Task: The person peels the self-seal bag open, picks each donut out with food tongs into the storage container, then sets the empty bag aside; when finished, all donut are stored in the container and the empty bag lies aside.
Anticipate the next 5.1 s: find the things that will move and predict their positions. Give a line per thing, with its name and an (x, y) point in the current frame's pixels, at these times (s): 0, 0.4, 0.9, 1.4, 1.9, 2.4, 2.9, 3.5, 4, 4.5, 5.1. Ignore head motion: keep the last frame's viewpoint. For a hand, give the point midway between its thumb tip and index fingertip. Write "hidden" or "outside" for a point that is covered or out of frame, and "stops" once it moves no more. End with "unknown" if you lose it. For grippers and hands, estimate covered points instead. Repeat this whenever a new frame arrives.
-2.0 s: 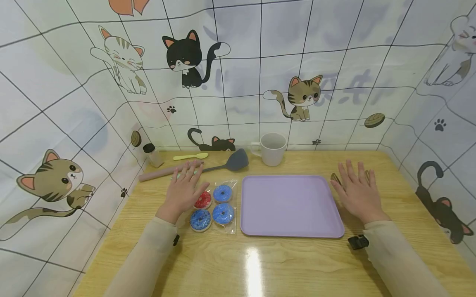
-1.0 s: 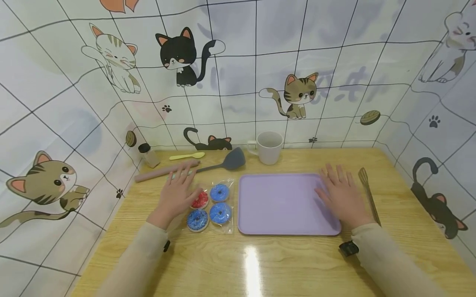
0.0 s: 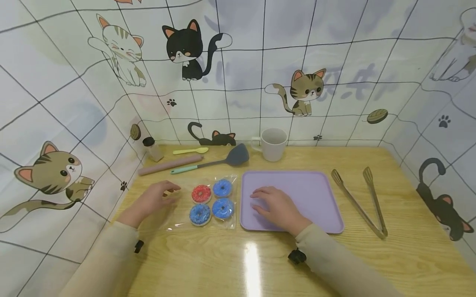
right hand: (255, 203) (237, 215) (231, 226) (231, 225) (234, 225) (236, 224) (241, 219) (242, 210) (232, 207) (233, 209) (237, 206)

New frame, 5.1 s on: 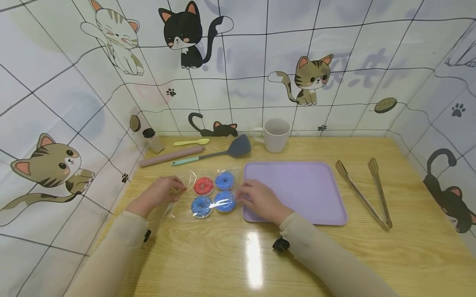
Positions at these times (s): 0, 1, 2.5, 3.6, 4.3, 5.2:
right hand: (240, 200) (249, 197) (246, 191) (245, 185) (245, 185) (251, 186)

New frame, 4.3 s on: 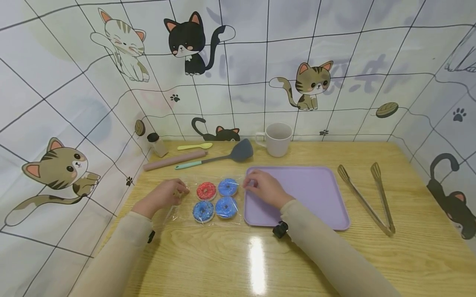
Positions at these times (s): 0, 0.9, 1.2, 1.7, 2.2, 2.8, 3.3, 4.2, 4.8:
left hand: (188, 197) (188, 196) (188, 197) (188, 197) (188, 197) (190, 196) (199, 189) (227, 191) (228, 189)
right hand: (247, 188) (253, 190) (254, 190) (248, 184) (251, 183) (259, 180) (250, 197) (251, 203) (251, 204)

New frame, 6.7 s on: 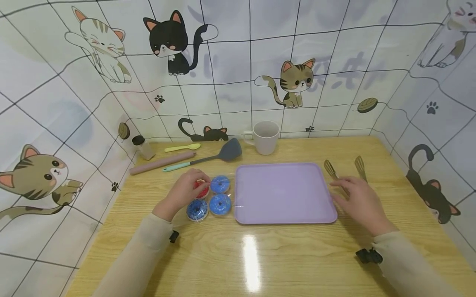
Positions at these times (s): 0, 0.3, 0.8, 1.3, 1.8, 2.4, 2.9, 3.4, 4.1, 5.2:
metal food tongs: (357, 191) (357, 191) (358, 192) (359, 192) (359, 184) (322, 186) (286, 193) (262, 193) (257, 189) (274, 189)
light blue frosted donut: (220, 185) (220, 185) (220, 185) (220, 185) (220, 185) (220, 185) (220, 185) (220, 185) (220, 185) (237, 182)
right hand: (334, 190) (353, 191) (361, 191) (365, 191) (366, 188) (333, 192) (299, 196) (274, 195) (264, 191) (286, 193)

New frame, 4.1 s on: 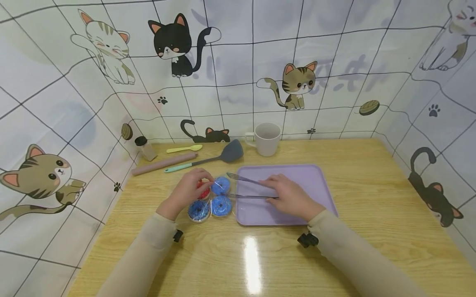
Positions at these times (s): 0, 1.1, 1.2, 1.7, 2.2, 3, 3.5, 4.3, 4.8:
metal food tongs: (259, 190) (275, 191) (281, 190) (312, 189) (340, 186) (345, 188) (337, 190) (284, 197) (268, 194)
light blue frosted donut: (221, 186) (239, 183) (244, 182) (273, 178) (299, 173) (305, 174) stops
right hand: (265, 192) (288, 194) (294, 195) (324, 195) (350, 192) (356, 194) (347, 196) (297, 199) (281, 195)

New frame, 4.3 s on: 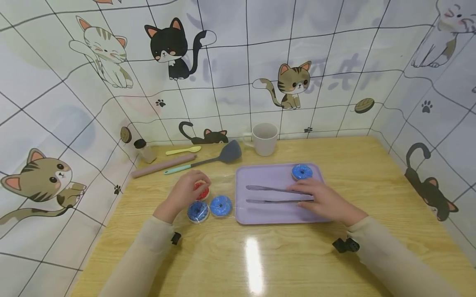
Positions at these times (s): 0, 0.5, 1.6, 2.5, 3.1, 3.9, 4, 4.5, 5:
metal food tongs: (281, 196) (266, 193) (256, 201) (275, 195) (300, 188) (301, 183) (301, 183) (293, 187) (270, 197)
light blue frosted donut: (221, 206) (221, 206) (216, 209) (236, 194) (259, 182) (264, 175) stops
right hand: (295, 197) (278, 193) (267, 200) (289, 197) (313, 192) (315, 187) (314, 188) (305, 190) (283, 199)

